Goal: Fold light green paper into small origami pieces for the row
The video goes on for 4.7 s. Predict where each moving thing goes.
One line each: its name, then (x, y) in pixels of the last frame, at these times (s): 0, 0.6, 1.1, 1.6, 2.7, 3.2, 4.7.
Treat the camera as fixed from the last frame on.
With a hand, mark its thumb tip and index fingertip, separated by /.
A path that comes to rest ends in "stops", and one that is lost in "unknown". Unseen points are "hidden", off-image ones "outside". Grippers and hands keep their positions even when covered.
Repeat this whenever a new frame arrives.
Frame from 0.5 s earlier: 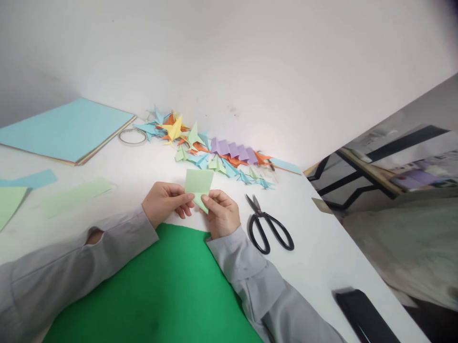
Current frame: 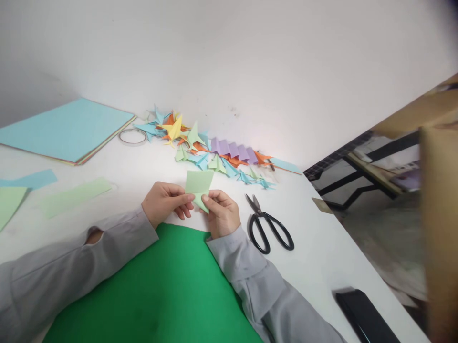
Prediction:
light green origami paper: (199, 188) (198, 187) (198, 187) (191, 194) (188, 189) (184, 186) (189, 190)
left hand: (197, 196)/(192, 207) (199, 201)/(193, 205) (199, 197)/(188, 205) (198, 206)/(191, 218) (194, 199)/(184, 213) (193, 196)/(184, 209) (197, 202)/(186, 214)
right hand: (202, 196)/(206, 197) (203, 196)/(206, 197) (202, 196)/(205, 197) (198, 203)/(202, 202) (193, 196)/(200, 208) (196, 196)/(206, 207) (193, 200)/(194, 214)

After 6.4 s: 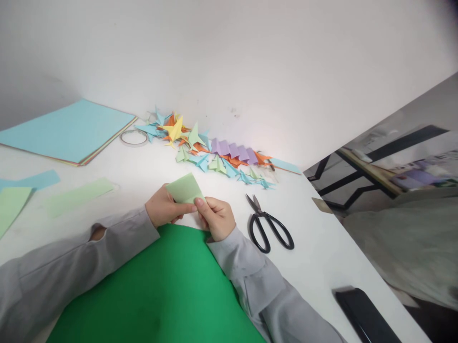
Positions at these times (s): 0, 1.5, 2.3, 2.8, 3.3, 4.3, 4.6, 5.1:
light green origami paper: (186, 190) (199, 186) (206, 178) (199, 176) (198, 177) (197, 178) (198, 172) (196, 167)
left hand: (200, 209)/(186, 211) (198, 192)/(183, 203) (201, 190)/(191, 196) (193, 172)/(184, 182) (190, 169)/(181, 185) (194, 169)/(180, 187) (194, 168)/(183, 185) (191, 170)/(191, 175)
right hand: (196, 197)/(202, 220) (195, 201)/(209, 211) (193, 196)/(196, 205) (187, 187)/(189, 204) (185, 190)/(187, 206) (185, 192)/(189, 211) (188, 191)/(192, 206) (202, 186)/(200, 191)

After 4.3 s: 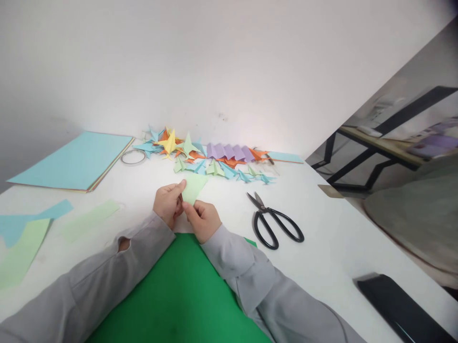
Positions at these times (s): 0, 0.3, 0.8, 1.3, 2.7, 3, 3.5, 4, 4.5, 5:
light green origami paper: (193, 188) (193, 182) (191, 177) (187, 178) (204, 179) (219, 195) (219, 196) (227, 191) (209, 187) (182, 227)
left hand: (189, 180)/(179, 199) (188, 179)/(181, 196) (187, 181)/(188, 185) (182, 180)/(182, 185) (198, 192)/(194, 198) (204, 203)/(201, 214) (203, 206)/(200, 218) (206, 204)/(202, 207) (191, 189)/(188, 189) (199, 200)/(190, 203)
right hand: (183, 202)/(191, 220) (186, 201)/(193, 215) (199, 194)/(199, 199) (196, 196)/(200, 205) (196, 196)/(199, 201) (199, 195)/(202, 197) (203, 193)/(204, 198) (209, 189)/(211, 188) (224, 184)/(219, 186) (193, 208)/(197, 215)

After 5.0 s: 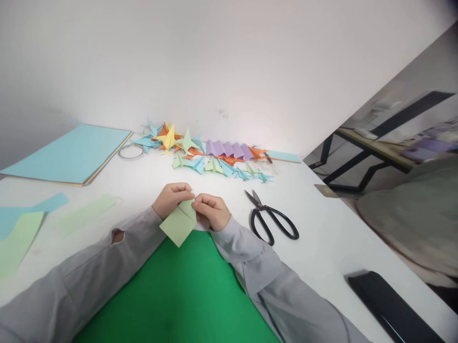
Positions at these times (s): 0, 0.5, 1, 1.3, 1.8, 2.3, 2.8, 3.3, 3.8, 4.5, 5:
light green origami paper: (180, 222) (188, 219) (187, 210) (185, 199) (199, 183) (198, 185) (196, 183) (203, 185) stops
left hand: (197, 195)/(189, 198) (199, 191)/(188, 197) (191, 181)/(180, 189) (182, 172)/(174, 183) (191, 175)/(190, 182) (198, 189)/(196, 183) (195, 190)/(184, 165) (202, 197)/(201, 192) (203, 195)/(194, 194) (204, 194)/(190, 187) (202, 196)/(191, 187)
right hand: (191, 203)/(195, 210) (196, 202)/(200, 210) (201, 203)/(199, 208) (196, 200)/(199, 200) (209, 194)/(206, 192) (199, 200)/(195, 193) (195, 197)/(197, 195) (202, 188)/(203, 191) (204, 189)/(212, 183) (199, 192)/(204, 187) (199, 191)/(203, 191)

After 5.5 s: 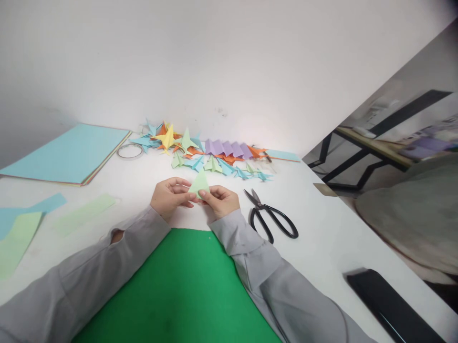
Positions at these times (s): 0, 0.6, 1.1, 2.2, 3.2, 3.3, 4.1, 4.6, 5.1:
left hand: (201, 196)/(190, 186) (202, 197)/(191, 186) (201, 195)/(190, 189) (194, 184)/(190, 188) (203, 198)/(197, 207) (202, 200)/(197, 208) (203, 195)/(196, 206) (203, 193)/(197, 206) (201, 191)/(197, 204)
right hand: (199, 190)/(203, 192) (201, 188)/(205, 190) (201, 189)/(205, 191) (201, 189)/(205, 190) (199, 193)/(202, 193) (199, 194)/(201, 194) (196, 192)/(200, 201) (196, 190)/(202, 199) (198, 189)/(208, 198)

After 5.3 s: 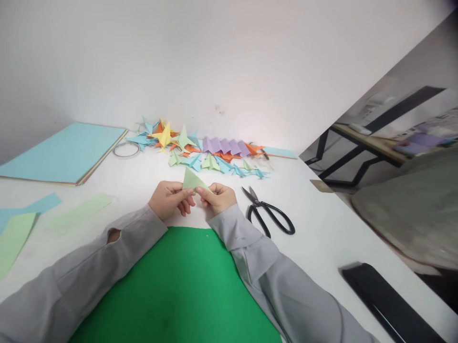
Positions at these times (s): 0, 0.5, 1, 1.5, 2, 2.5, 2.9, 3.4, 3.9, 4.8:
left hand: (198, 190)/(193, 203) (196, 188)/(193, 197) (195, 185)/(190, 194) (201, 197)/(194, 204) (202, 197)/(192, 209) (202, 197)/(183, 207) (201, 194)/(185, 200) (202, 198)/(192, 204) (201, 199)/(186, 205) (198, 192)/(188, 198)
right hand: (196, 186)/(207, 196) (199, 185)/(210, 194) (214, 173)/(209, 187) (194, 190)/(200, 201) (190, 194)/(201, 202) (191, 192)/(206, 202) (194, 189)/(206, 201) (194, 190)/(202, 198) (190, 195)/(206, 201) (212, 176)/(212, 191)

